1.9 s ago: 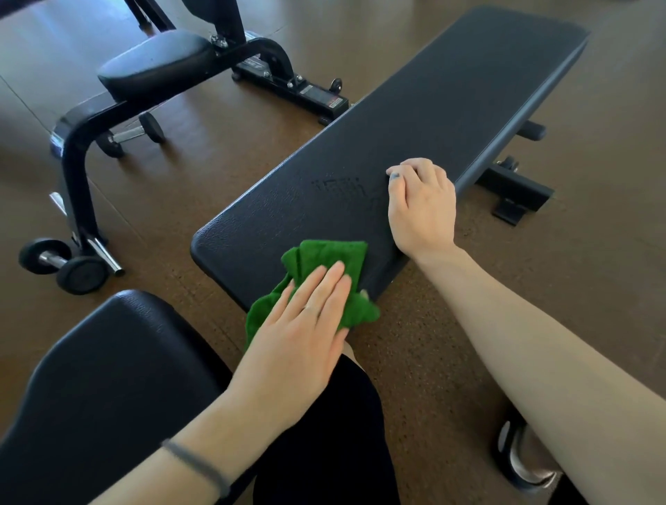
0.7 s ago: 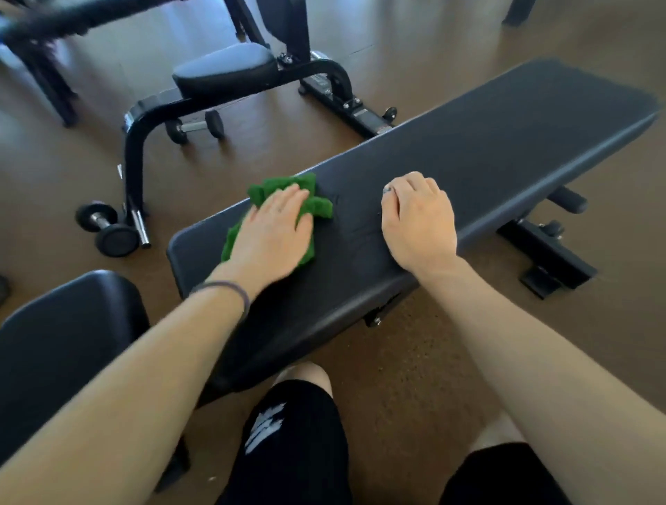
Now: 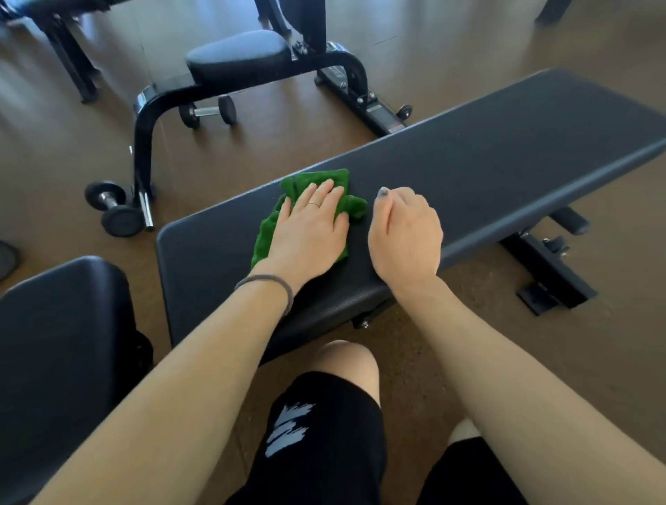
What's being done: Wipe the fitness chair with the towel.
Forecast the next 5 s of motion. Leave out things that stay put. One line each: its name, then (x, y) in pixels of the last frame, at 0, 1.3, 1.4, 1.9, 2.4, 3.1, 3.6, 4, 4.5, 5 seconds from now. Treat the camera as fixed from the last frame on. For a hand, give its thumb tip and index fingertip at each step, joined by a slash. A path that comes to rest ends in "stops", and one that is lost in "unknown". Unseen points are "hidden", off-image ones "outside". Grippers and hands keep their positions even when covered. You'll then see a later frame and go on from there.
green towel: (309, 213) (335, 187) (339, 174) (327, 178) (319, 179) (339, 172) (382, 191) (382, 236) (385, 243) (408, 242)
left hand: (342, 214)/(339, 185) (362, 189)/(368, 165) (365, 175)/(369, 156) (358, 176)/(364, 156) (339, 170)/(342, 154) (368, 176)/(361, 152) (412, 199)/(414, 170) (417, 256)/(423, 221) (430, 267)/(431, 221) (443, 273)/(438, 223)
right hand: (389, 190)/(379, 220) (423, 185)/(411, 212) (424, 186)/(411, 213) (424, 185)/(411, 209) (424, 186)/(410, 207) (429, 185)/(415, 209) (465, 190)/(452, 205) (489, 188)/(480, 195) (505, 167)/(501, 172) (506, 169)/(502, 177)

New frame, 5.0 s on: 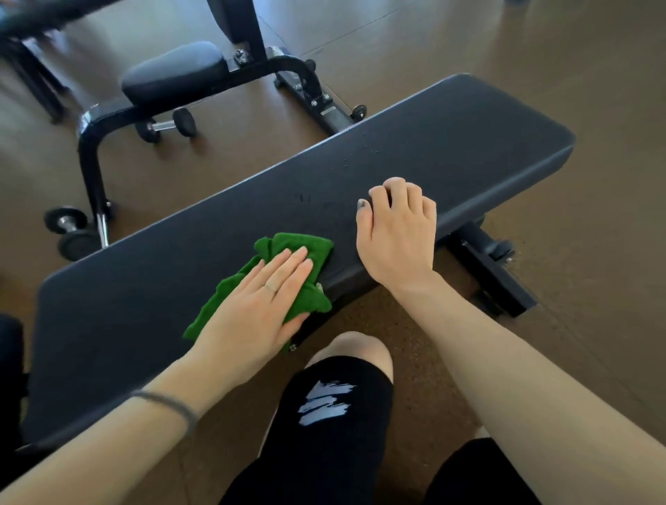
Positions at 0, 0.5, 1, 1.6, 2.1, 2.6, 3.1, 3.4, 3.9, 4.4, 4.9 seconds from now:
green towel: (266, 286) (287, 252) (300, 213) (308, 206) (308, 240) (322, 246) (341, 239) (397, 199) (401, 208) (428, 196) (468, 184)
left hand: (304, 316)/(303, 263) (323, 250)/(326, 212) (331, 218)/(333, 182) (336, 219)/(349, 187) (343, 255)/(358, 214) (353, 275)/(370, 230) (365, 271)/(383, 223) (431, 216)/(444, 175) (441, 221)/(454, 178) (464, 216)/(469, 175) (506, 202)/(511, 159)
right hand: (372, 201)/(379, 206) (389, 168)/(389, 188) (395, 170)/(391, 189) (403, 169)/(392, 190) (445, 154)/(438, 167) (457, 156)/(446, 159) (472, 153)/(466, 154) (476, 151)/(466, 153) (514, 155)/(516, 148) (539, 120)/(535, 114) (559, 113)/(543, 107)

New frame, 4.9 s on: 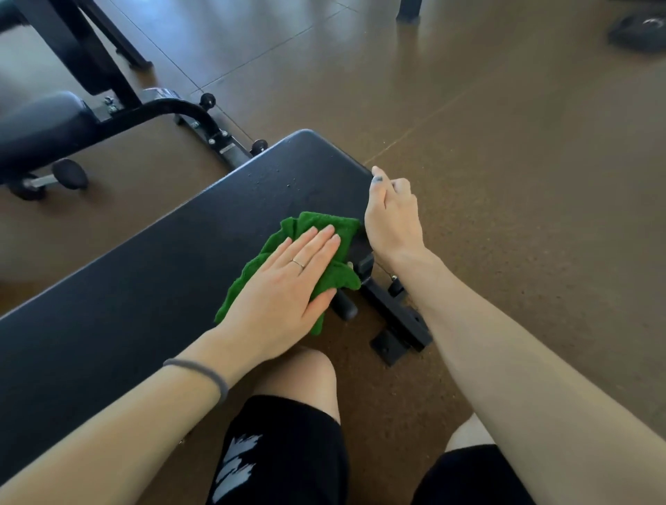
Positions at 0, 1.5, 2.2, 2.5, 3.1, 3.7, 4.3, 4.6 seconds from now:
green towel: (295, 268) (212, 209) (229, 245) (272, 179) (289, 183) (323, 177) (308, 143) (223, 195)
left hand: (335, 283)/(338, 233) (238, 207)/(233, 177) (258, 245)/(266, 207) (297, 182)/(297, 151) (314, 188)/(319, 156) (346, 188)/(358, 162) (311, 131)/(310, 131) (220, 196)/(217, 184)
right hand: (381, 178)/(376, 166) (311, 179)/(320, 176) (324, 176)/(327, 177) (330, 174)/(332, 175) (361, 174)/(363, 177) (370, 178)/(379, 175) stops

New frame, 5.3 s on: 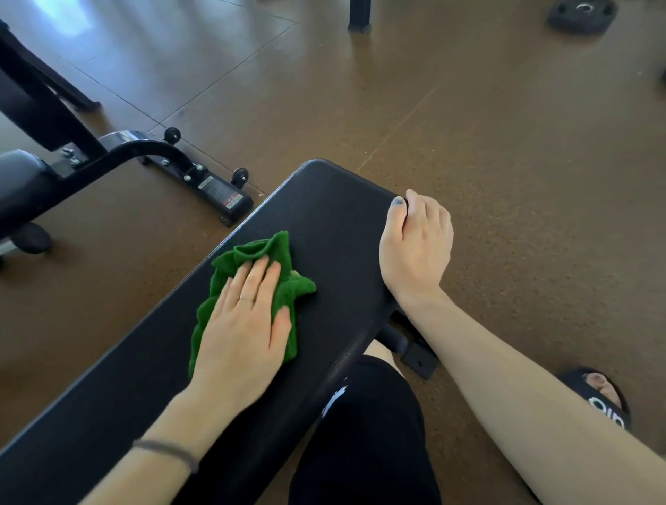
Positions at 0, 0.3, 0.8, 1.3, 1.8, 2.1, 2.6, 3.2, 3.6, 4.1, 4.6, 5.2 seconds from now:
green towel: (250, 298) (351, 192) (362, 309) (389, 259) (442, 220) (371, 240) (382, 251) (405, 229) (365, 243) (382, 183) outside hidden
left hand: (283, 308)/(273, 267) (385, 197)/(374, 178) (372, 355)/(387, 298) (405, 301)/(407, 245) (448, 205)/(429, 212) (388, 267)/(382, 231) (408, 281)/(408, 232) (430, 270)/(437, 229) (374, 264)/(382, 234) (381, 152)/(388, 161) outside unknown
right hand: (406, 202)/(407, 194) (459, 204)/(430, 201) (465, 210)/(438, 216) (475, 216)/(432, 222) (471, 194)/(449, 200) (449, 192)/(423, 206) (446, 188)/(405, 209) (466, 177)/(433, 186) (405, 195)/(399, 186) (420, 119)/(406, 130) outside unknown

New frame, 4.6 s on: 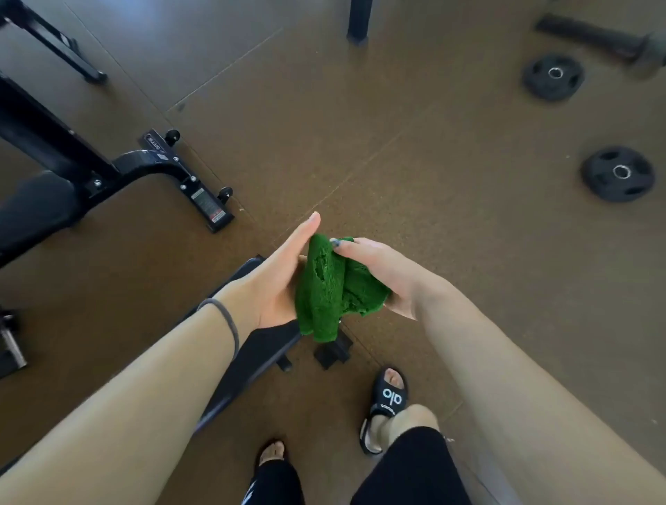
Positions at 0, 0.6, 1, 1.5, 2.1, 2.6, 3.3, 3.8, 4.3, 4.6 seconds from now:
green towel: (335, 283) (359, 173) (277, 57) outside outside outside outside outside (11, 204) (12, 202)
left hand: (326, 220)/(359, 260) (337, 150)/(368, 159) (251, 45)/(277, 55) outside outside outside outside outside (31, 213)/(20, 195) (27, 208)/(29, 194)
right hand: (330, 245)/(328, 252) (352, 109)/(375, 155) (279, 46)/(287, 48) outside outside outside outside outside (57, 185)/(74, 178) (61, 187)/(76, 181)

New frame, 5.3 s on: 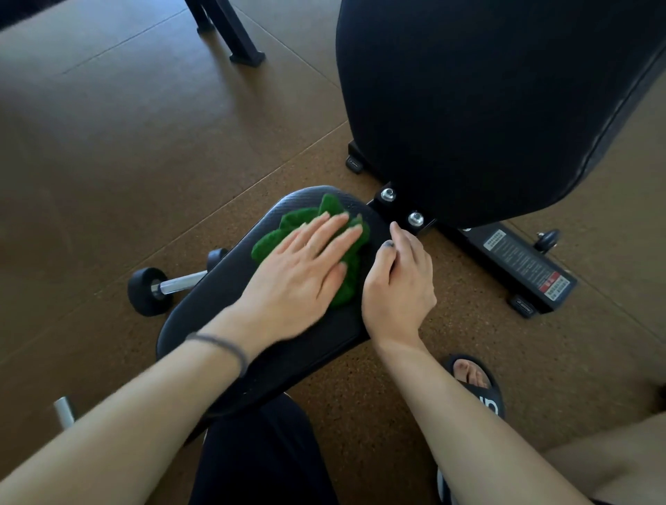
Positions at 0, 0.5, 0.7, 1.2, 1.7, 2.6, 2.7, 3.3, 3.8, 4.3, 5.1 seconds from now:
green towel: (317, 242) (340, 228) (353, 207) (342, 201) (261, 228) (202, 294) (176, 330) (246, 349) (318, 316) (378, 279) (382, 245)
left hand: (343, 251)/(354, 215) (362, 246)/(379, 224) (386, 208)/(390, 200) (353, 181)/(359, 173) (255, 220)/(254, 204) (187, 310)/(182, 283) (175, 348)/(169, 319) (257, 392)/(271, 344) (322, 356)/(344, 314) (395, 321)/(415, 283) (403, 256)/(405, 228)
right hand: (394, 244)/(396, 221) (399, 245)/(399, 220) (399, 245)/(400, 222) (395, 243)/(397, 222) (390, 242)/(396, 221) (389, 241)/(398, 221) (388, 242)/(397, 221) (388, 242)/(399, 220) (418, 242)/(397, 227) (458, 257)/(422, 243) (442, 245)/(411, 243)

